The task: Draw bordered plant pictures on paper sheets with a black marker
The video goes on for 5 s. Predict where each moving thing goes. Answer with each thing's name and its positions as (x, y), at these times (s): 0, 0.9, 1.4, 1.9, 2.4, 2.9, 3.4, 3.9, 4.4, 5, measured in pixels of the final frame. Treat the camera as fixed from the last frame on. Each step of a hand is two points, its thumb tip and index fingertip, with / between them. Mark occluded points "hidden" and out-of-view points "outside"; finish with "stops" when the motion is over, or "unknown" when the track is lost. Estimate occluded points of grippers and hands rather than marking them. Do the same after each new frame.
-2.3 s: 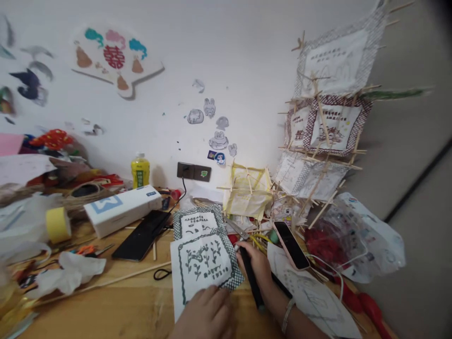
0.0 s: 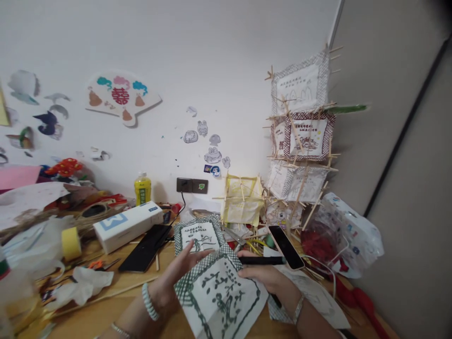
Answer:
white paper with leafy plant drawing and partly crosshatched border: (222, 295) (220, 311) (219, 318) (210, 312) stops
black marker: (260, 261) (260, 272) (263, 274) (250, 263) (250, 274) (249, 272) (251, 271) (251, 271) (251, 270) (253, 267)
left hand: (199, 242)/(220, 258) (201, 289)/(199, 283) outside/(246, 337) outside/(238, 326) outside/(236, 330) outside/(236, 325) outside/(236, 328) outside/(236, 327) outside/(236, 327) outside/(237, 323)
right hand: (238, 275)/(235, 261) (240, 272)/(236, 259) (236, 262)/(231, 255) (228, 270)/(230, 279) (226, 279)/(226, 283) (226, 279)/(227, 284) (229, 277)/(230, 285) (230, 277)/(234, 287) (228, 273)/(230, 281) (232, 274)/(236, 284)

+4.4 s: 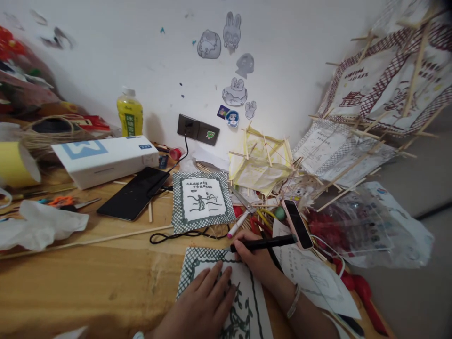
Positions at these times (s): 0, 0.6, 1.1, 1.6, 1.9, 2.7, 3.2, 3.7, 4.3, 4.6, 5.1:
left hand: (216, 338)/(236, 292) outside/(238, 291) outside/(237, 291) outside/(237, 292) outside/(237, 292) (219, 324)/(236, 287) (215, 336)/(235, 289) (218, 328)/(236, 289) (217, 328)/(236, 289) (216, 323)/(236, 291) (214, 336)/(236, 290)
right hand: (234, 241)/(234, 248) (238, 241)/(240, 252) (239, 238)/(239, 248) (237, 241)/(239, 251) (240, 241)/(243, 252) (234, 248)/(234, 257) (239, 240)/(240, 250) (236, 248)/(236, 258) (241, 244)/(243, 255) (238, 247)/(240, 257) (241, 239)/(243, 249)

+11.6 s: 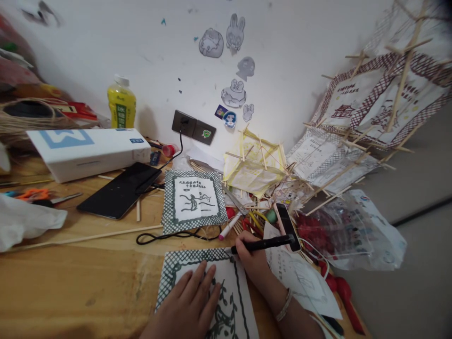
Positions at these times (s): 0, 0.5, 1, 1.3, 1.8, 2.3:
black marker: (261, 244) (260, 244) (264, 240) (261, 243) (269, 235) (264, 237)
right hand: (237, 241)/(239, 252) (235, 243)/(238, 254) (242, 236)/(245, 247) (238, 242)/(242, 253) (246, 234)/(248, 245) (244, 237)/(248, 247)

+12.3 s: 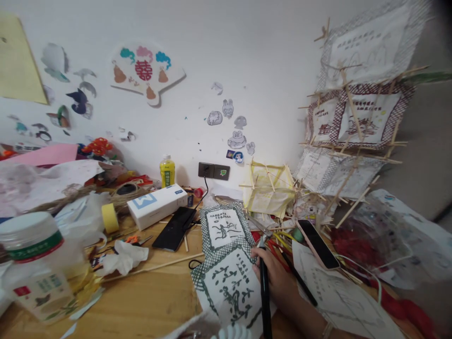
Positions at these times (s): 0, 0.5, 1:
black marker: (265, 297) (280, 278) (294, 261)

